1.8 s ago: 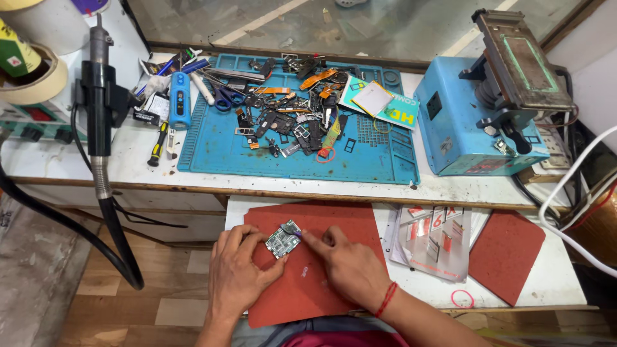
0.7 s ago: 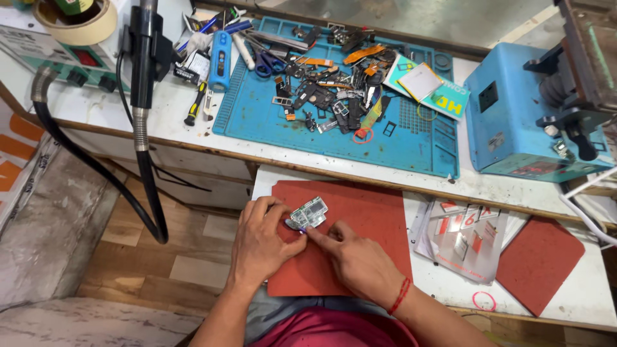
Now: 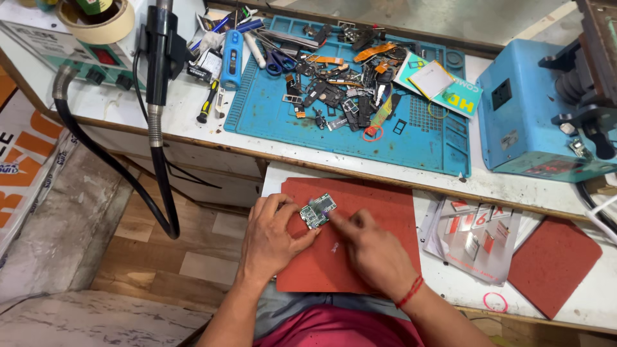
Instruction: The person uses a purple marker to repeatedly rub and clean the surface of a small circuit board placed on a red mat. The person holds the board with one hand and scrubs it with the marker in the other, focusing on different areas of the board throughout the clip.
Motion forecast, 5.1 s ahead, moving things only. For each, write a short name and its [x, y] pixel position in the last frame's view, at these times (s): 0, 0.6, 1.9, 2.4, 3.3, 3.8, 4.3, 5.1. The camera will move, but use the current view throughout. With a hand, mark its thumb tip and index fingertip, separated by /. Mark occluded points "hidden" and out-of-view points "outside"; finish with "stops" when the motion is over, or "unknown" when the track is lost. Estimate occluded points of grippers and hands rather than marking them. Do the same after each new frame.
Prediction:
right hand: [349, 237]/[332, 212] [352, 233]/[328, 213] [357, 240]/[332, 221] [362, 232]/[334, 209] [357, 230]/[332, 205] [355, 235]/[328, 212] [357, 232]/[329, 210] [359, 228]/[330, 200]

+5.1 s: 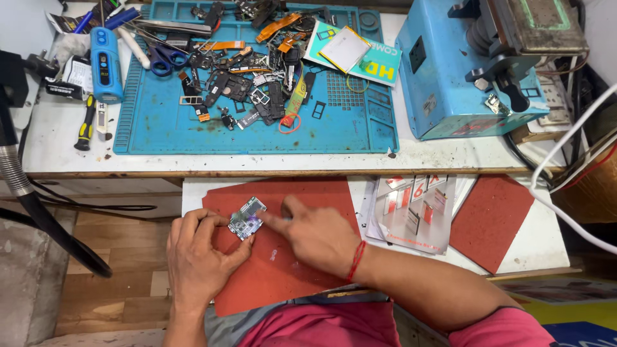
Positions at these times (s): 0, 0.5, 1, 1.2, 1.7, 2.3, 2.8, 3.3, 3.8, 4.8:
purple toothbrush-like cleaning tool: [257, 219] [249, 229] [261, 207] [247, 231] [259, 202] [249, 221] [258, 228] [257, 230] [257, 224] [267, 198]
left hand: [248, 238]/[225, 222] [245, 238]/[225, 220] [248, 237]/[226, 220] [247, 239]/[226, 219] [247, 238]/[225, 218] [249, 235]/[224, 214] [242, 235]/[229, 223] [241, 236]/[233, 225] [232, 229]/[233, 215] [246, 237]/[224, 206]
right hand: [295, 232]/[260, 207] [290, 242]/[251, 223] [296, 233]/[254, 211] [291, 242]/[252, 225] [294, 222]/[262, 199] [288, 240]/[252, 216] [279, 236]/[263, 225] [277, 237]/[265, 229] [279, 234]/[260, 218] [301, 229]/[272, 203]

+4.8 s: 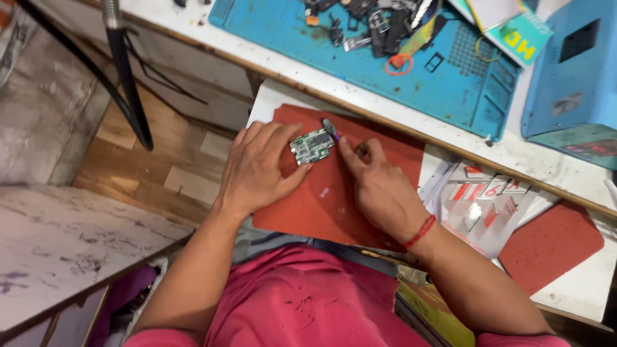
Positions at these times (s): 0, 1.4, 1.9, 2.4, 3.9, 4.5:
purple toothbrush-like cleaning tool: [335, 137] [332, 129] [335, 138] [328, 153] [319, 153] [331, 136]
left hand: [305, 166]/[297, 126] [307, 166]/[291, 126] [311, 164]/[289, 141] stops
right hand: [358, 181]/[338, 145] [358, 164]/[336, 136] [358, 175]/[338, 142] [356, 177]/[331, 150] [354, 178]/[323, 147] [362, 171]/[339, 140]

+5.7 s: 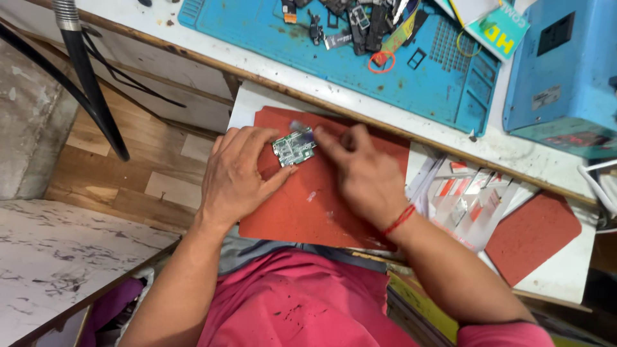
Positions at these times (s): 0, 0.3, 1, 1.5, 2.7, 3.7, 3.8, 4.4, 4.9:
purple toothbrush-like cleaning tool: [310, 136] [305, 132] [309, 144] [299, 153] [306, 136] [309, 129] [296, 153] [299, 146] [302, 153]
right hand: [339, 169]/[311, 141] [333, 166]/[308, 139] [336, 172]/[309, 147] [330, 185]/[301, 155] [330, 172]/[308, 143] [335, 165]/[311, 140] [333, 169]/[306, 143] [329, 170]/[302, 144] [329, 173]/[304, 148]

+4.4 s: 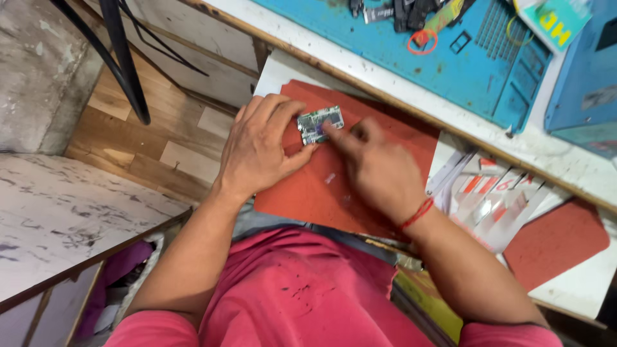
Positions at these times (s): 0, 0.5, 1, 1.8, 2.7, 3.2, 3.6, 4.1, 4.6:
purple toothbrush-like cleaning tool: [323, 126] [325, 134] [339, 133] [338, 129] [332, 129] [332, 129] [330, 131] [329, 126] [321, 140]
left hand: [311, 148]/[300, 107] [311, 148]/[302, 108] [314, 153]/[304, 111] [315, 152]/[306, 119] [313, 151]/[309, 116] [313, 149]/[309, 106] [313, 149]/[310, 111] [314, 150]/[309, 111] [310, 150]/[288, 125]
right hand: [352, 154]/[326, 125] [351, 157]/[328, 129] [361, 164]/[346, 132] [357, 158]/[347, 128] [356, 153]/[338, 125] [357, 157]/[339, 126] [354, 161]/[335, 128] [358, 159]/[330, 124] [353, 175]/[329, 137]

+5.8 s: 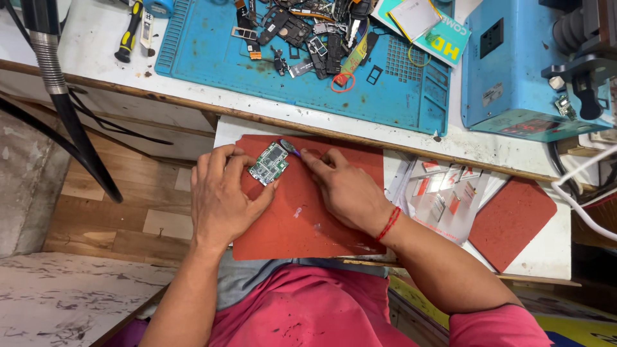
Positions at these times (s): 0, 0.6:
small green circuit board: [269, 163] [280, 168]
purple toothbrush-like cleaning tool: [296, 152] [281, 186]
right hand: [323, 181]/[302, 150] [320, 202]/[291, 173]

